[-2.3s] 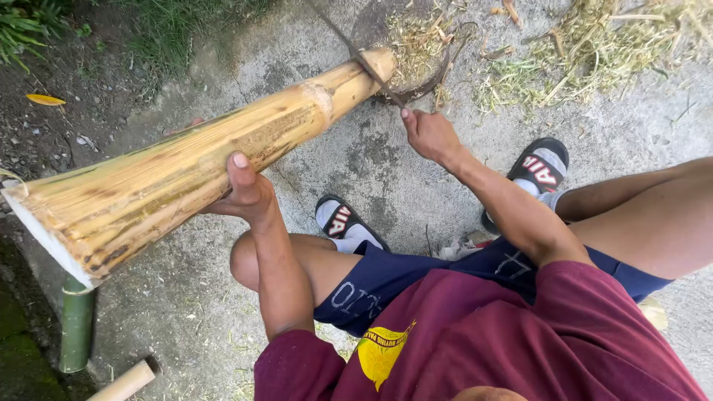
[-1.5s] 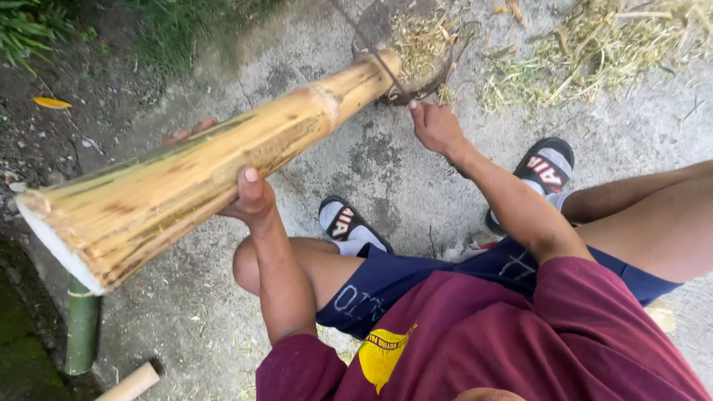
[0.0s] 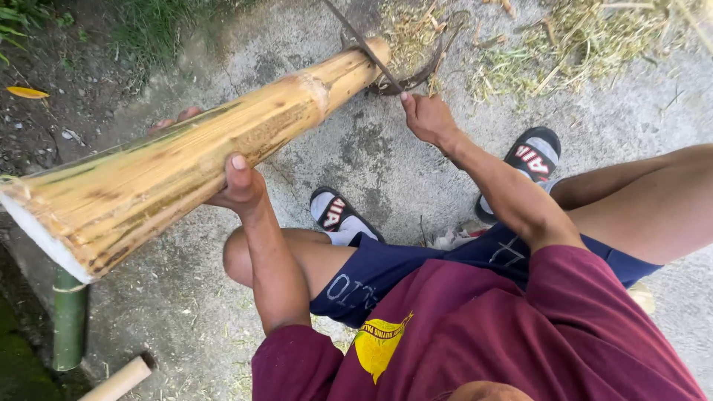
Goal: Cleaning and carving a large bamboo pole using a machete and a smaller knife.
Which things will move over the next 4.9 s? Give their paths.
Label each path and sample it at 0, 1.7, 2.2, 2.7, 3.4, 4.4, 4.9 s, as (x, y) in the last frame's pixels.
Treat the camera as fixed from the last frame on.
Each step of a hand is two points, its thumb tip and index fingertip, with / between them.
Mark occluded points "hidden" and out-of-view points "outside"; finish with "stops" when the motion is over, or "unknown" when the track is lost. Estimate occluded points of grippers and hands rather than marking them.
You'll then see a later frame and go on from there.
large yellow bamboo pole: (209, 156) (201, 160) (191, 150) (196, 152) (209, 146) (203, 146) (179, 163)
machete with wrapped handle: (373, 56) (415, 60) stops
left hand: (231, 161)/(132, 162) (207, 162)/(113, 168) (194, 160)/(117, 166) (185, 175)/(115, 185) (186, 172)/(123, 181) (194, 166)/(125, 187) (206, 159)/(136, 175)
right hand: (403, 94)/(411, 113) outside unknown

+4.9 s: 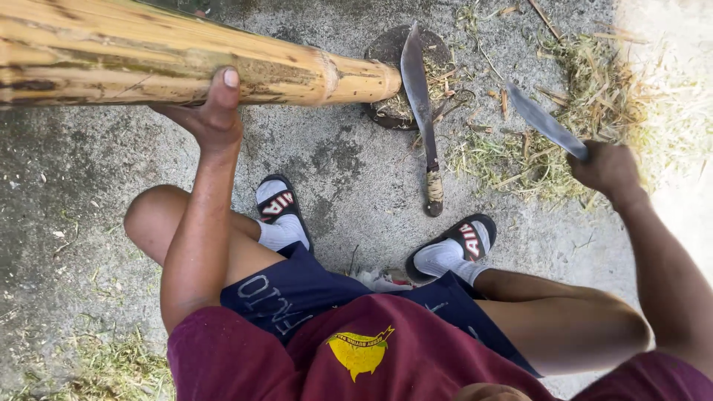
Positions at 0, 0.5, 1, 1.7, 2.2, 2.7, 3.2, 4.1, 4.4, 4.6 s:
large yellow bamboo pole: (195, 63) (184, 58) (188, 51) (204, 66) (199, 82) (197, 91) (195, 93) (212, 85) (206, 91) (208, 89)
machete with wrapped handle: (423, 115) (430, 120) (492, 164) (484, 154) stops
smaller knife with wooden handle: (557, 131) (446, 135) (496, 173) (401, 121) (381, 102) (394, 113) (395, 112) (386, 99) (388, 111) (384, 106)
left hand: (229, 76)/(136, 48) (215, 64)/(116, 55) (186, 52)/(125, 26) (170, 52)/(98, 34) (155, 65)/(100, 53) (170, 82)/(113, 81) (167, 97)/(127, 86) (177, 81)/(122, 85) (183, 82)/(118, 87) (186, 81)/(124, 83)
right hand: (563, 165)/(575, 164) (435, 161)/(437, 164) (468, 188)/(471, 192) (398, 142)/(404, 127) (392, 133)/(394, 143) (396, 136)/(395, 148) (402, 137)/(399, 154) (393, 129)/(392, 141) stops

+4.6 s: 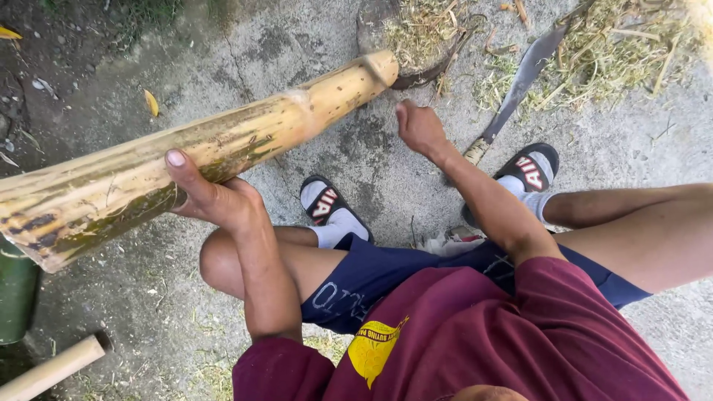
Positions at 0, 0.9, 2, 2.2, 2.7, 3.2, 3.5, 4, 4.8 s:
large yellow bamboo pole: (203, 150) (206, 153) (206, 155) (203, 175) (201, 178) (199, 172) (203, 167) (205, 148) (200, 159)
smaller knife with wooden handle: (381, 79) (401, 76) (393, 75) (390, 88) (401, 89) (406, 89) (405, 88) (366, 82) (398, 92)
left hand: (178, 162)/(134, 173) (180, 178)/(140, 176) (184, 172)/(140, 180) (186, 178)/(146, 180) (189, 183)/(143, 182) (178, 184)/(137, 194) (172, 191)/(134, 190) (185, 163)/(131, 156) (176, 174)/(123, 182)
right hand: (399, 102)/(404, 114) (401, 105)/(407, 117) (407, 97)/(412, 107) (407, 100)/(411, 109) (417, 108)/(420, 114) (412, 100)/(415, 111) (411, 102)/(414, 115) (391, 113)/(396, 120) (402, 111)/(403, 128)

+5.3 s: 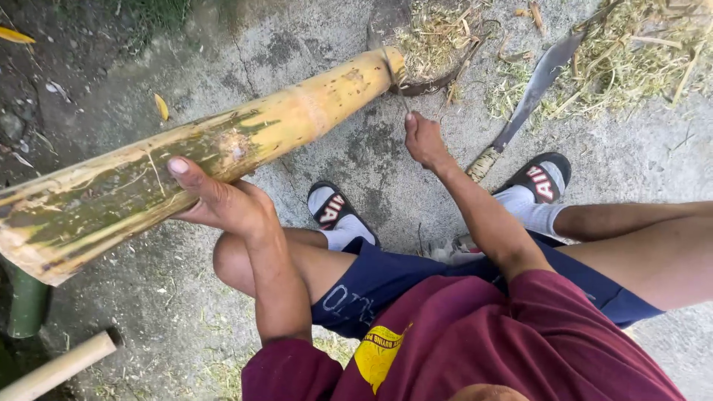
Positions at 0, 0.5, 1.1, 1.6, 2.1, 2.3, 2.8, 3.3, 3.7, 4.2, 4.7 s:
large yellow bamboo pole: (209, 156) (208, 145) (210, 139) (207, 141) (204, 142) (208, 144) (213, 159) (205, 146) (207, 156) (205, 156) (211, 167)
smaller knife with wooden handle: (398, 88) (376, 74) (402, 62) (395, 63) (409, 60) (397, 61) (381, 78) (396, 60) (405, 70) (401, 68) (408, 69)
left hand: (180, 167)/(132, 181) (189, 152)/(123, 162) (197, 153)/(136, 161) (194, 152)/(134, 159) (197, 156)/(139, 168) (191, 157)/(134, 168) (195, 163)/(141, 169) (198, 163)/(142, 164) (198, 168)/(149, 161) (201, 170)/(145, 147) (207, 177)/(132, 169)
right hand: (411, 110)/(413, 124) (394, 105)/(398, 118) (400, 85)/(403, 99) (399, 81)/(401, 101) (411, 86)/(413, 99) (408, 89)/(409, 106) (404, 99)/(408, 111) (412, 89)/(416, 105) (408, 85)/(413, 104) (412, 88)/(415, 103) (415, 87)/(415, 110)

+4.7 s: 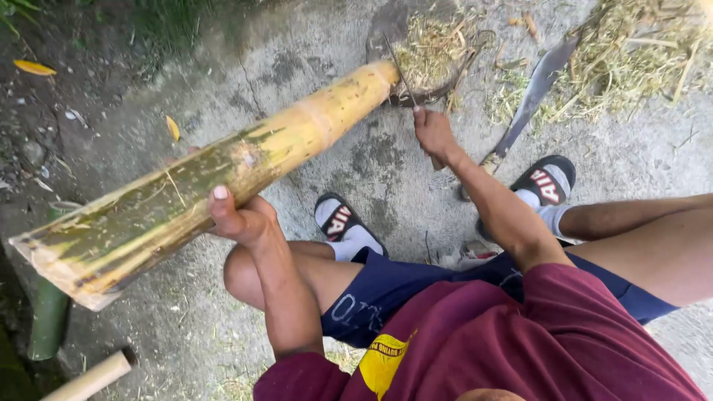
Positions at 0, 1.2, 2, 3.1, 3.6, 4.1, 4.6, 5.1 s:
large yellow bamboo pole: (221, 180) (236, 149) (233, 133) (219, 141) (223, 138) (229, 138) (225, 149) (235, 142)
machete with wrapped handle: (519, 118) (519, 118) (515, 117) (417, 90) (419, 89) (430, 87) (431, 83) (439, 81)
smaller knife with wooden handle: (405, 86) (412, 85) (436, 191) stops
left hand: (216, 189)/(147, 184) (157, 173)/(136, 162) (195, 150)/(122, 163) (261, 129)/(183, 121) (265, 131)/(193, 116) (275, 127)/(188, 137) (277, 132)/(206, 116) (299, 126)/(235, 106)
right hand: (415, 103)/(416, 125) (420, 111)/(417, 120) (479, 142)/(504, 133) (426, 114)/(431, 113) (424, 112)/(429, 112) (430, 111)/(435, 111) (434, 106)/(437, 108) (434, 113)/(436, 114)

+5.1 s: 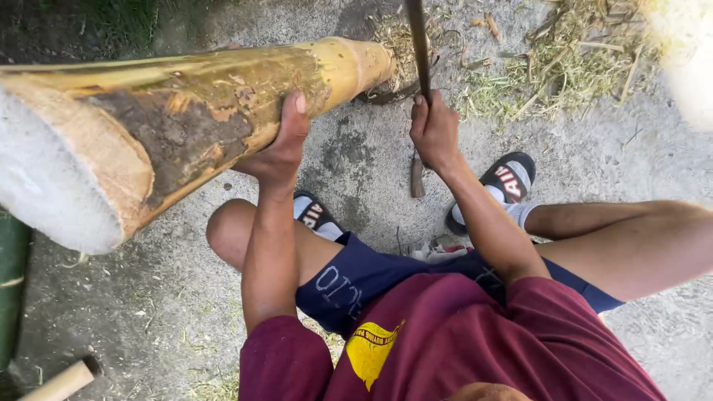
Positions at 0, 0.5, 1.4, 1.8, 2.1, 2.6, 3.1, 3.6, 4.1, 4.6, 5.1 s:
large yellow bamboo pole: (228, 106) (227, 113) (235, 114) (229, 106) (233, 99) (234, 108) (222, 113) (237, 129) (246, 120) (249, 128) (260, 142)
machete with wrapped handle: (423, 69) (427, 81) (423, 77) (411, 76) (405, 78) (405, 86) (411, 86) (398, 78) (405, 74) (417, 77) (410, 78)
left hand: (294, 95)/(230, 69) (293, 103)/(229, 76) (296, 103)/(239, 83) (293, 99)/(220, 80) (291, 94)/(220, 75) (295, 100)/(218, 81) (284, 103)/(184, 84) (279, 126)/(170, 91) (294, 128)/(190, 87) (298, 147)/(200, 96) (310, 160)/(215, 106)
right hand: (417, 103)/(419, 104) (419, 109)/(421, 112) (419, 105)/(422, 109) (413, 107)/(417, 108) (411, 116)/(420, 113) (414, 114)/(419, 115) (420, 118)/(424, 122) (412, 115)/(416, 100) (412, 115)/(416, 101) (420, 116)/(422, 106) (417, 119)/(422, 114)

